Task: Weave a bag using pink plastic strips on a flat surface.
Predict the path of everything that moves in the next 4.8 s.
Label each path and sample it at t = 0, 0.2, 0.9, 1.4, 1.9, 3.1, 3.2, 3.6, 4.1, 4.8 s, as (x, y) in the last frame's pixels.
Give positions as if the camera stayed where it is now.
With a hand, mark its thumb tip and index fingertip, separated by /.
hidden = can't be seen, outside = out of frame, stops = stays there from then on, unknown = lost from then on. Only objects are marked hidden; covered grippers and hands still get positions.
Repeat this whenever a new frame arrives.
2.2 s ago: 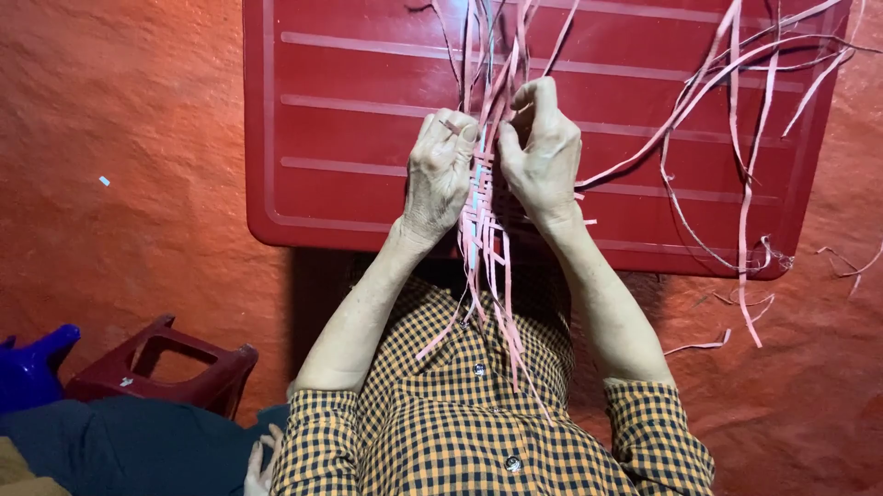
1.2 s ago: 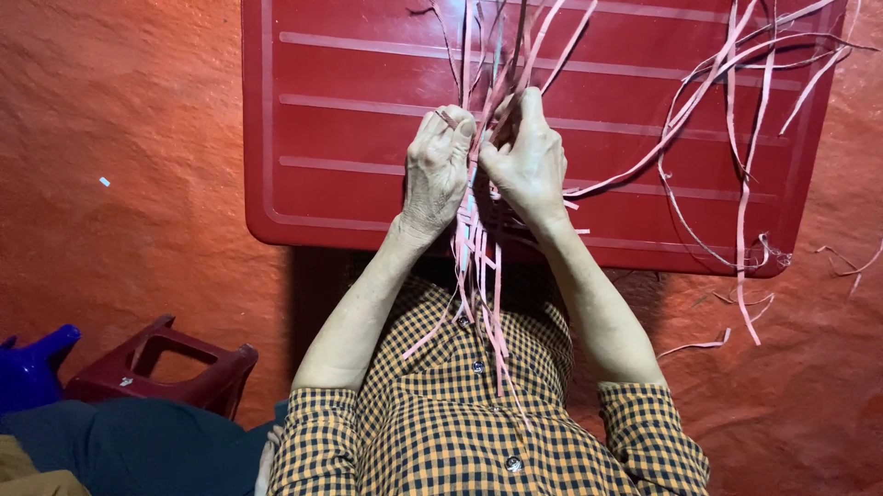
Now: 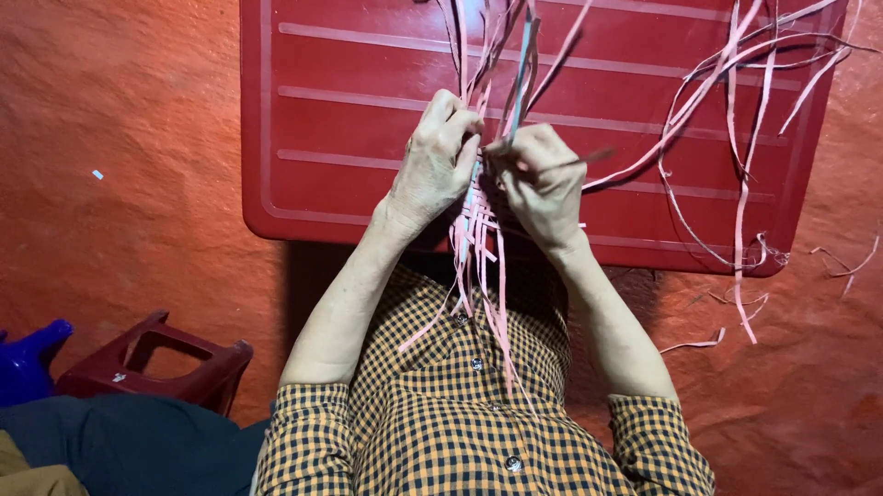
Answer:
left hand: (477, 135)/(481, 132) (477, 137)/(479, 134) (480, 170)/(466, 152) (474, 189)/(450, 127) (473, 184)/(481, 155) (493, 153)/(479, 163) (495, 152)/(478, 161) (492, 151)/(478, 160) (498, 156)/(481, 158) (497, 160)/(481, 145)
right hand: (499, 156)/(489, 147) (487, 177)/(476, 167) (486, 174)/(497, 146) (482, 180)/(495, 150) (487, 186)/(494, 169) (498, 121)/(527, 81) (491, 118)/(520, 80) (502, 132)/(505, 127) (503, 157)/(495, 163) (540, 169)/(539, 161)

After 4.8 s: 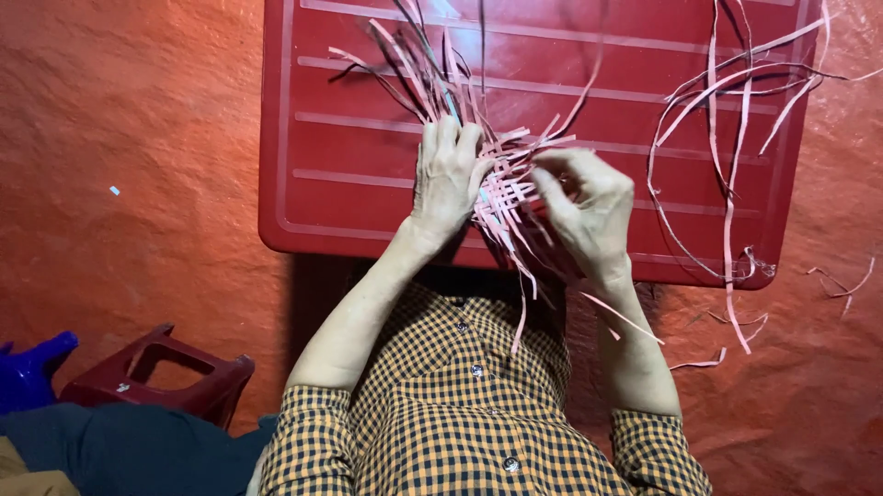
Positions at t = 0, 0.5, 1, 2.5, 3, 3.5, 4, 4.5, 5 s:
pink plastic strip weaving with one blue strip: (490, 183) (492, 186) (490, 190) (474, 183) (474, 182) (482, 172) (487, 178) (477, 171) (455, 162)
left hand: (493, 162)/(477, 147) (503, 168)/(511, 142) (504, 160)/(503, 150) (470, 172)/(460, 160) (471, 173)/(458, 155) (412, 156)/(413, 127) (442, 160)/(418, 120) (450, 147)/(452, 129) (422, 135)/(426, 117)
right hand: (532, 165)/(531, 158) (520, 216)/(518, 191) (512, 216)/(509, 194) (485, 181)/(485, 146) (484, 184)/(480, 141) (540, 136)/(537, 117) (518, 161)/(558, 149) (537, 166)/(552, 145) (584, 149)/(594, 150)

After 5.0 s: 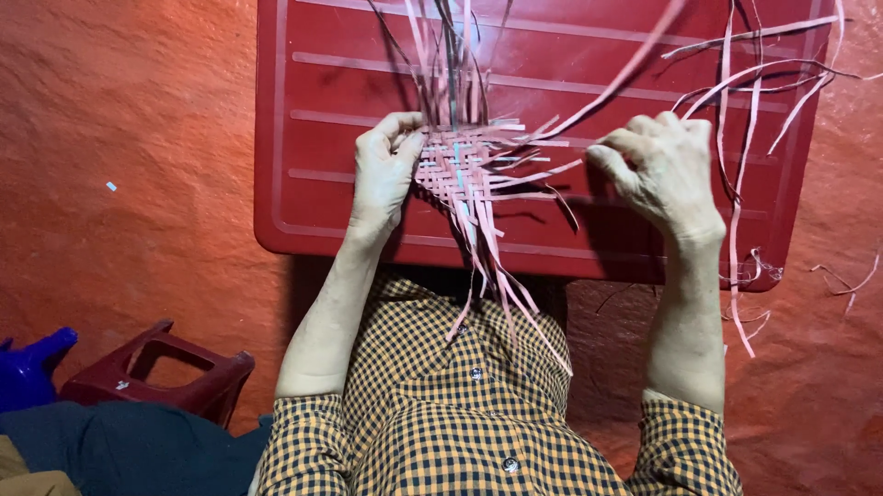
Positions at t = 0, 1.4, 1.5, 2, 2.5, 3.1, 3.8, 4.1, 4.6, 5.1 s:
left hand: (425, 135)/(430, 116) (426, 126)/(425, 117) (427, 125)/(424, 117) (426, 125)/(423, 120) (447, 138)/(441, 127) (429, 138)/(426, 129) (433, 144)/(430, 136) (430, 140)/(430, 137) (409, 137)/(424, 115) (436, 128)/(412, 98)
right hand: (592, 149)/(602, 150) (470, 135)/(454, 125) (471, 137)/(456, 126) (472, 139)/(456, 129) (462, 145)/(455, 129) (452, 155)/(450, 138) (455, 149)/(441, 112) (425, 167)/(432, 136) (453, 145)/(450, 141) (448, 144)/(445, 140)

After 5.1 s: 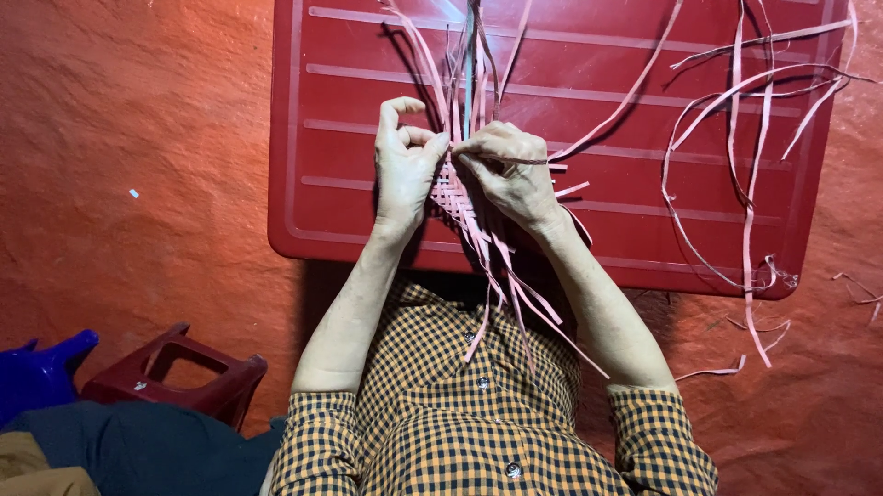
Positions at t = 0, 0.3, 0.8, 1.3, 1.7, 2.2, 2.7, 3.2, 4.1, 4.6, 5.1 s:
left hand: (445, 137)/(421, 109) (437, 133)/(421, 104) (435, 137)/(429, 154) (442, 138)/(426, 167) (439, 140)/(431, 162) (444, 156)/(440, 149) (440, 153)/(435, 145) (445, 150)/(430, 134) (442, 148)/(419, 116) (448, 135)/(450, 153) (442, 152)/(451, 151)
right hand: (456, 154)/(453, 150) (457, 152)/(452, 150) (454, 161)/(447, 158) (456, 163)/(449, 160) (456, 165)/(449, 162) (466, 152)/(463, 126) (473, 140)/(456, 120) (448, 149)/(447, 102) (446, 136)/(448, 123) (463, 149)/(466, 143) (498, 135)/(487, 101)

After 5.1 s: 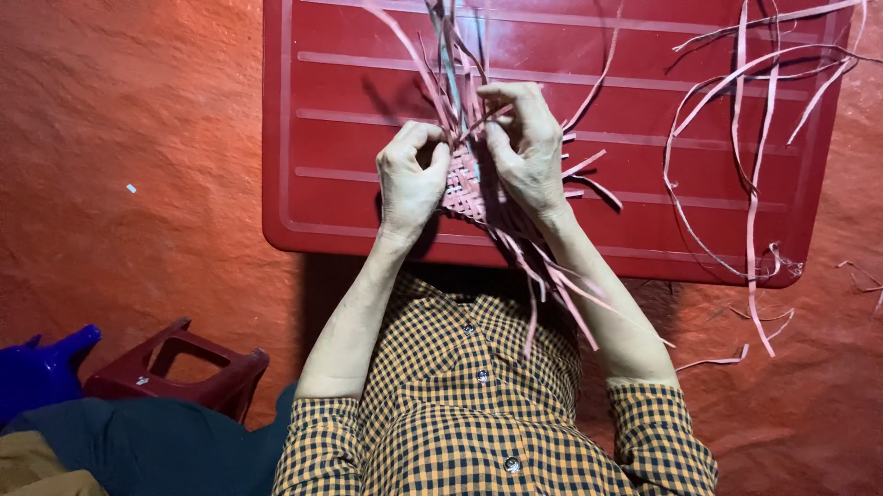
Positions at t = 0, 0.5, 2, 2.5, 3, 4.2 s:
left hand: (438, 145)/(447, 144) (470, 179)/(448, 153) (475, 144)/(475, 125) (459, 128)/(473, 121) (461, 126)/(473, 115) (468, 140)/(464, 126)
right hand: (495, 127)/(483, 92) (470, 139)/(475, 135) (507, 130)/(497, 119) (534, 107)/(528, 88) (478, 104)/(482, 85) (485, 157)/(476, 154)

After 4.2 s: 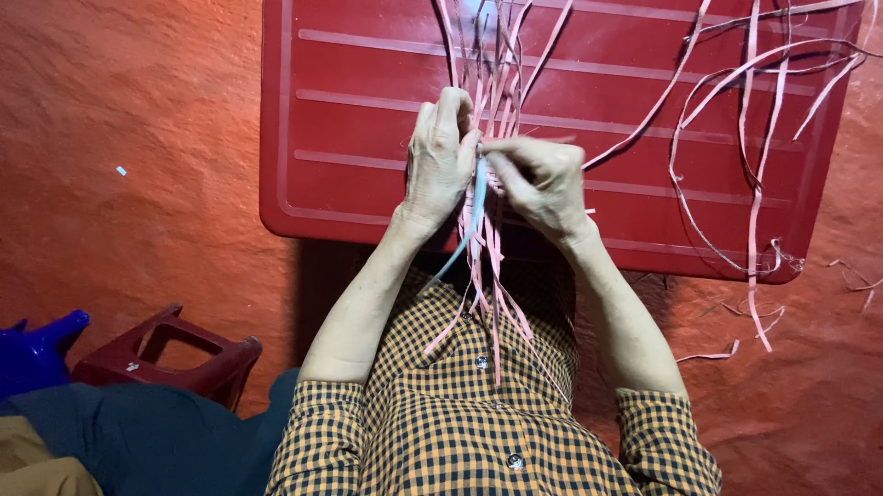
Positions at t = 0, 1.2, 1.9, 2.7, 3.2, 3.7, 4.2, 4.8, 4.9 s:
left hand: (472, 133)/(468, 119) (481, 130)/(496, 121) (490, 127)/(484, 128) (496, 135)/(481, 139) (487, 131)/(504, 122) (501, 127)/(500, 133) (498, 136)/(496, 74) (502, 163)/(497, 143) (503, 159)/(496, 142)
right hand: (490, 151)/(481, 148) (525, 98)/(539, 87) (503, 119)/(501, 105) (519, 121)/(544, 79) (503, 131)/(501, 117) (512, 165)/(501, 162) (496, 189)/(490, 182) (519, 151)/(519, 144) (521, 149)/(522, 145)

